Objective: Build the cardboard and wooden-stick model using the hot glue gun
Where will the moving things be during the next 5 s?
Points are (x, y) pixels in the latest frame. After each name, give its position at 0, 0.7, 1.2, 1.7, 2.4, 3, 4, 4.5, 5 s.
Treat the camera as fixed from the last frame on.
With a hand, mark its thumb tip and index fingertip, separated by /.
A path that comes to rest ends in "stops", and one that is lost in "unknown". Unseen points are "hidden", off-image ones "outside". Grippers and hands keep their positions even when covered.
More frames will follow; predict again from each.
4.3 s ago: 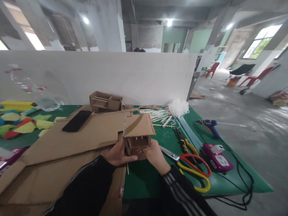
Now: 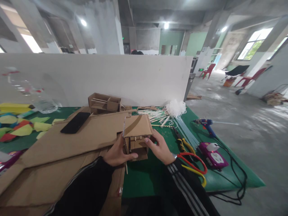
right hand: (145, 139)/(143, 135) (147, 152)/(141, 139) (148, 153)/(141, 139) (148, 155)/(142, 139) (134, 137)/(133, 134) (136, 137)/(132, 135) (138, 138)/(137, 136) (146, 153)/(142, 139) (148, 151)/(143, 142)

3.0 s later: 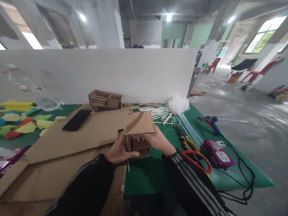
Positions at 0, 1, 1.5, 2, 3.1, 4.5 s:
right hand: (137, 135)/(134, 133) (140, 136)/(139, 134) (148, 151)/(144, 136) (150, 149)/(145, 140) (151, 144)/(146, 137) (152, 140)/(148, 134)

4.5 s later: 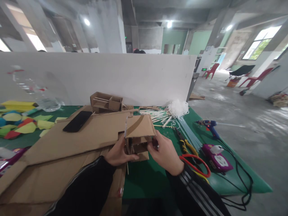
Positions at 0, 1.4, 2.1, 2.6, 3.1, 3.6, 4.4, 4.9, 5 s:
left hand: (140, 157)/(137, 130) (139, 157)/(135, 129) (134, 182)/(131, 173) (152, 164)/(147, 154) (152, 161)/(149, 153) (152, 162)/(149, 154) stops
right hand: (151, 143)/(148, 137) (151, 144)/(150, 143) (150, 143)/(152, 145) (150, 144)/(149, 143) (150, 144)/(150, 143) (150, 143)/(151, 144) (149, 145)/(147, 142) (148, 148)/(147, 138) (148, 148)/(148, 137)

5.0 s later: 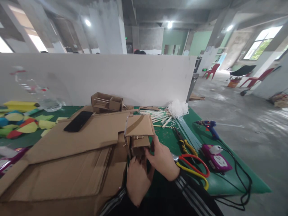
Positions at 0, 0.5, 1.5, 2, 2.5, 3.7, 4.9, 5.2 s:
left hand: (150, 164)/(149, 155) (150, 163)/(150, 153) (149, 163)/(145, 152) (150, 166)/(147, 154) (151, 163)/(146, 150) (151, 164)/(147, 152) (153, 161)/(147, 152) (153, 158)/(146, 147)
right hand: (148, 148)/(148, 137) (149, 147)/(149, 133) (149, 142)/(150, 127) (149, 143)/(149, 127) (149, 142)/(150, 128) (145, 149)/(149, 132) (144, 127)/(133, 125) (144, 129)/(133, 125)

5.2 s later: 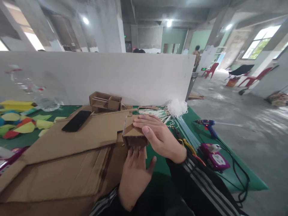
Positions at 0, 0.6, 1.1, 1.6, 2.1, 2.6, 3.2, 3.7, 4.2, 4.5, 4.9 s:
left hand: (152, 157)/(145, 147) (153, 161)/(145, 149) (154, 172)/(147, 154) (136, 169)/(128, 158) (135, 150)/(128, 135) (135, 150)/(121, 131) (132, 139)/(132, 128) (134, 134)/(130, 128) stops
right hand: (142, 128)/(131, 125) (142, 129)/(132, 125) (144, 127)/(132, 124) (144, 127)/(132, 125) (144, 127)/(132, 125) (145, 127)/(132, 124) (160, 127)/(157, 130) (142, 139)/(140, 142) stops

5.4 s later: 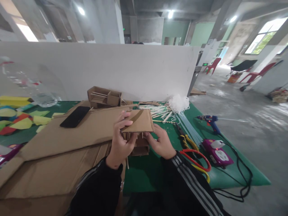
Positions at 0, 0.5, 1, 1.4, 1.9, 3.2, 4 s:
right hand: (146, 133)/(145, 137) (146, 141)/(148, 134) (146, 141)/(147, 134) (147, 140)/(148, 133) (140, 149)/(147, 133) (148, 150)/(147, 132) (148, 142)/(150, 123)

